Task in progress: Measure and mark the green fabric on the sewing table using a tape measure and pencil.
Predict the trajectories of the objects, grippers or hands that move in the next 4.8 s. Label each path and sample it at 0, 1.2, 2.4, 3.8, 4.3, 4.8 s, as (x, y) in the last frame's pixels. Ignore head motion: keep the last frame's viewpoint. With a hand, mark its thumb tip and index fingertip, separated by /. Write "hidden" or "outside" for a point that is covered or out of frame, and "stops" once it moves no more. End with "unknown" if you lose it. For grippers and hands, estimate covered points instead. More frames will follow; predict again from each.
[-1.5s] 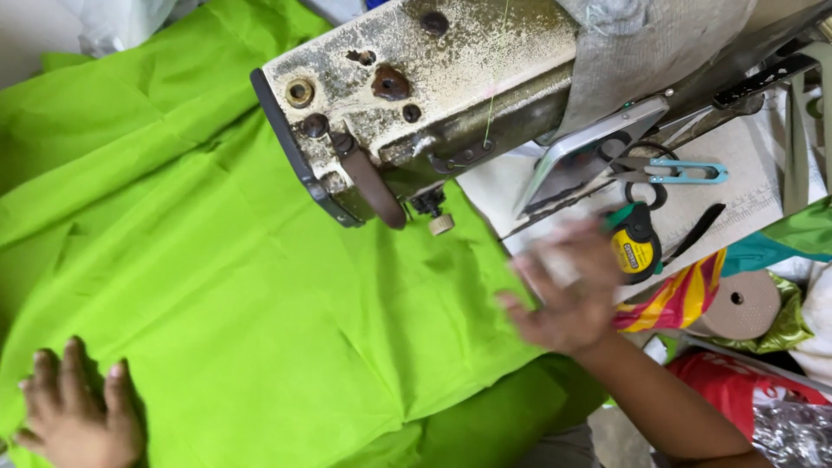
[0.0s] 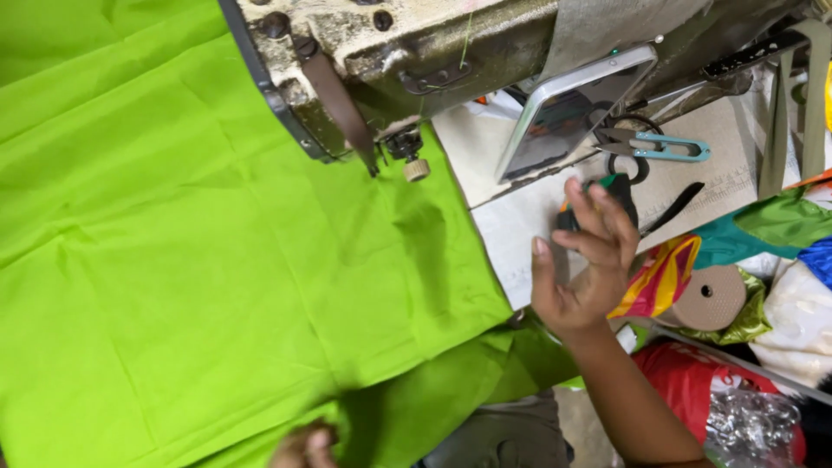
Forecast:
lime green fabric: (221, 260) (239, 278) (239, 278) (239, 278) (239, 278) (263, 294)
smartphone in clear case: (575, 114) (575, 114) (575, 113) (576, 112) (549, 139) (549, 139)
left hand: (344, 426)/(355, 418) (433, 379)/(432, 383) (503, 198)/(515, 127) (532, 167)/(518, 136) (481, 305)/(473, 280) (477, 405)/(471, 376)
right hand: (542, 241)/(555, 239) (507, 208)/(534, 205) (543, 174)/(578, 105) (586, 135)/(608, 113) (656, 177)/(688, 147) (599, 327)/(604, 323)

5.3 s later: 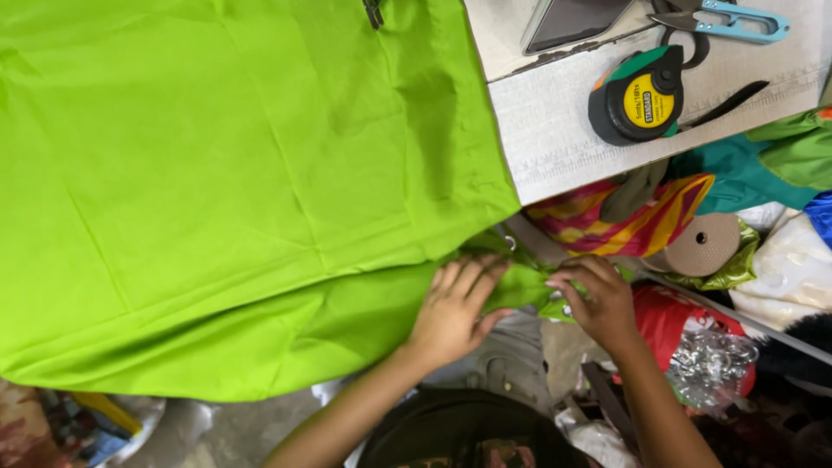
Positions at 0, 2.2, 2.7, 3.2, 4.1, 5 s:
lime green fabric: (247, 182) (288, 308) outside (164, 427) (234, 211) (176, 149)
left hand: (506, 312)/(508, 268) (454, 189)/(514, 192) outside outside outside outside

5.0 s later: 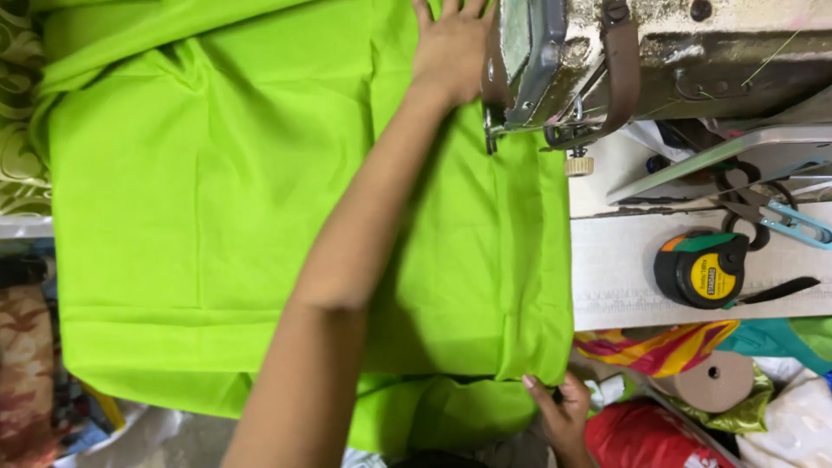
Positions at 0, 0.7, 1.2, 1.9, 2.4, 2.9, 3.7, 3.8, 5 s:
lime green fabric: (299, 208) (300, 250) (307, 253) (300, 246) (301, 247) (315, 233) (315, 233) (315, 233) (306, 267)
black, green and yellow tape measure: (701, 269) (701, 269) (701, 269) (701, 269) (701, 269) (701, 269) (614, 363) (608, 367) (763, 368)
left hand: (512, 49)/outside (529, 333)/(503, 277) (504, 365)/(497, 357) (510, 364)/(502, 359) (375, 336)/(345, 292) (341, 294)/(326, 284) (559, 355)/(569, 345) (567, 370)/(551, 362) (512, 374)/(513, 375)
right hand: (528, 378)/(530, 375) (549, 380)/(548, 370) (554, 385)/(552, 381) (578, 388)/(603, 380) (511, 335)/(514, 322) (665, 278)/(750, 256) (592, 397)/(584, 320) (600, 424)/(568, 329) (671, 325)/(682, 329)

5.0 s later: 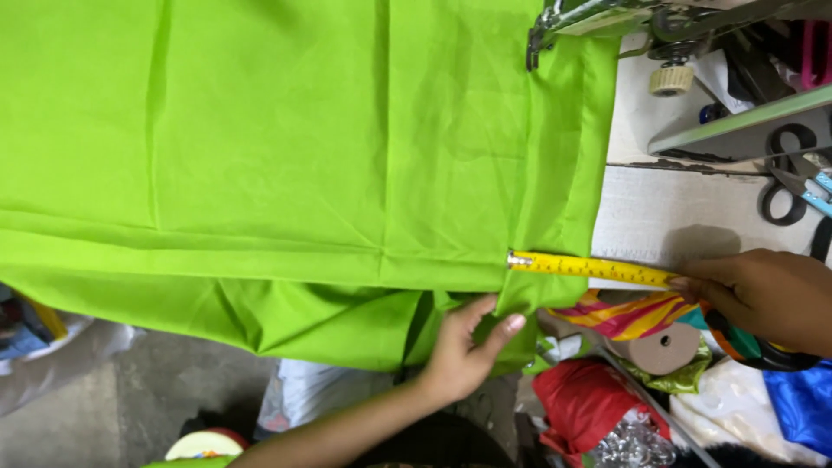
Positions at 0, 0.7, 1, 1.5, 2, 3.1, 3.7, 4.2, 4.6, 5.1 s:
lime green fabric: (299, 169) (320, 164) (309, 171) (310, 169) (309, 172) (304, 169) (299, 169) (310, 145) (299, 101) (289, 41)
black, green and yellow tape measure: (754, 338) (730, 354) (753, 342) (749, 339) (750, 334) (736, 324) (748, 246) stops
left hand: (519, 318)/(517, 320) (509, 309)/(523, 310) (512, 310)/(518, 308) (497, 312)/(501, 305) (499, 308)/(510, 311) (496, 307)/(497, 328) (502, 305)/(506, 290) (482, 347)/(484, 318) outside outside
right hand: (679, 287)/(687, 293) (679, 311)/(669, 321) (676, 290)/(689, 307) (672, 282)/(682, 297) (678, 284)/(681, 297) (677, 280)/(686, 294) (620, 260)/(626, 244) (496, 308)/(518, 268) (497, 314)/(527, 272) (501, 305)/(524, 267)

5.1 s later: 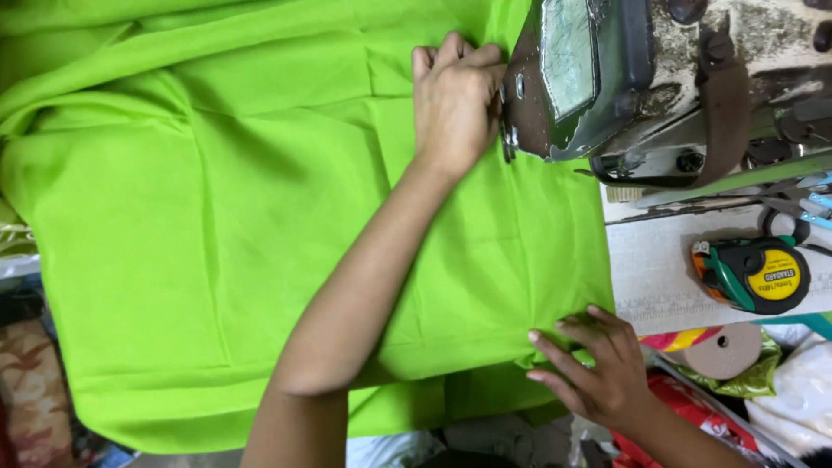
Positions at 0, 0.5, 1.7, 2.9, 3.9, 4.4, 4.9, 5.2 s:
lime green fabric: (299, 221) (295, 181) (279, 37) (324, 213) (304, 265) stops
smartphone in clear case: (734, 186) (734, 186) hidden hidden outside (512, 368) (520, 293) (515, 293)
left hand: (485, 93)/(499, 92) (498, 56)/(502, 60) outside (178, 198)/(113, 144) (781, 372)/(815, 254) (446, 350)/(475, 311) (484, 373)/(464, 259) (489, 364)/(457, 256)
right hand: (528, 371)/(539, 336) (525, 364)/(533, 308) (507, 295)/(522, 225) (616, 385)/(624, 371) (795, 270)/(808, 264) (551, 417)/(540, 317) (536, 368)/(568, 248) (531, 373)/(562, 248)

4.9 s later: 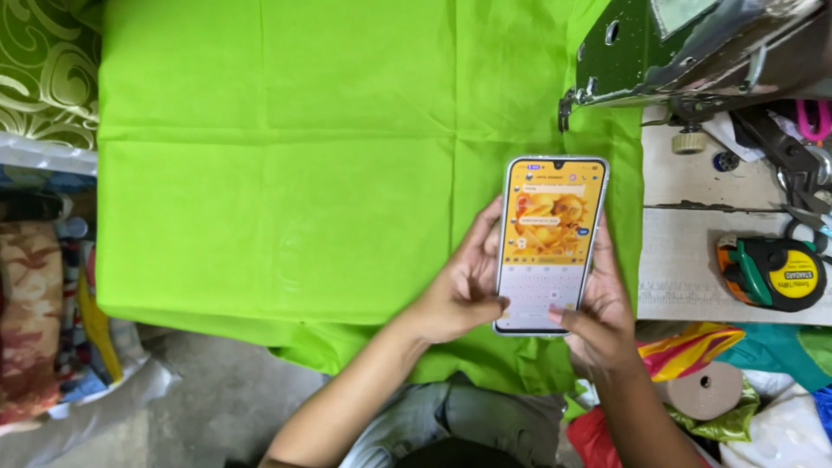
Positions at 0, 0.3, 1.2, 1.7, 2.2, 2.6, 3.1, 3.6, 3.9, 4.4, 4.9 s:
smartphone in clear case: (550, 246) (545, 245) (545, 244) (544, 245) (545, 244) (545, 242) (544, 242) (544, 239) (546, 241) (549, 244) (820, 193)
left hand: (508, 310)/(508, 195) (512, 303)/(500, 196) (505, 308)/(497, 195) (503, 304)/(496, 196) (502, 303)/(494, 196) (509, 300)/(494, 193) (500, 300)/(496, 195) (503, 301)/(496, 193) (502, 308)/(494, 193) (501, 317)/(497, 200) (278, 217)/(251, 170)
right hand: (554, 319)/(600, 212) (548, 322)/(596, 210) (539, 305)/(597, 210) (547, 320)/(595, 215) (546, 320)/(594, 211) (556, 301)/(594, 216) (549, 317)/(594, 211) (532, 311)/(595, 209) (590, 271)/(582, 227) (604, 268)/(586, 235) outside

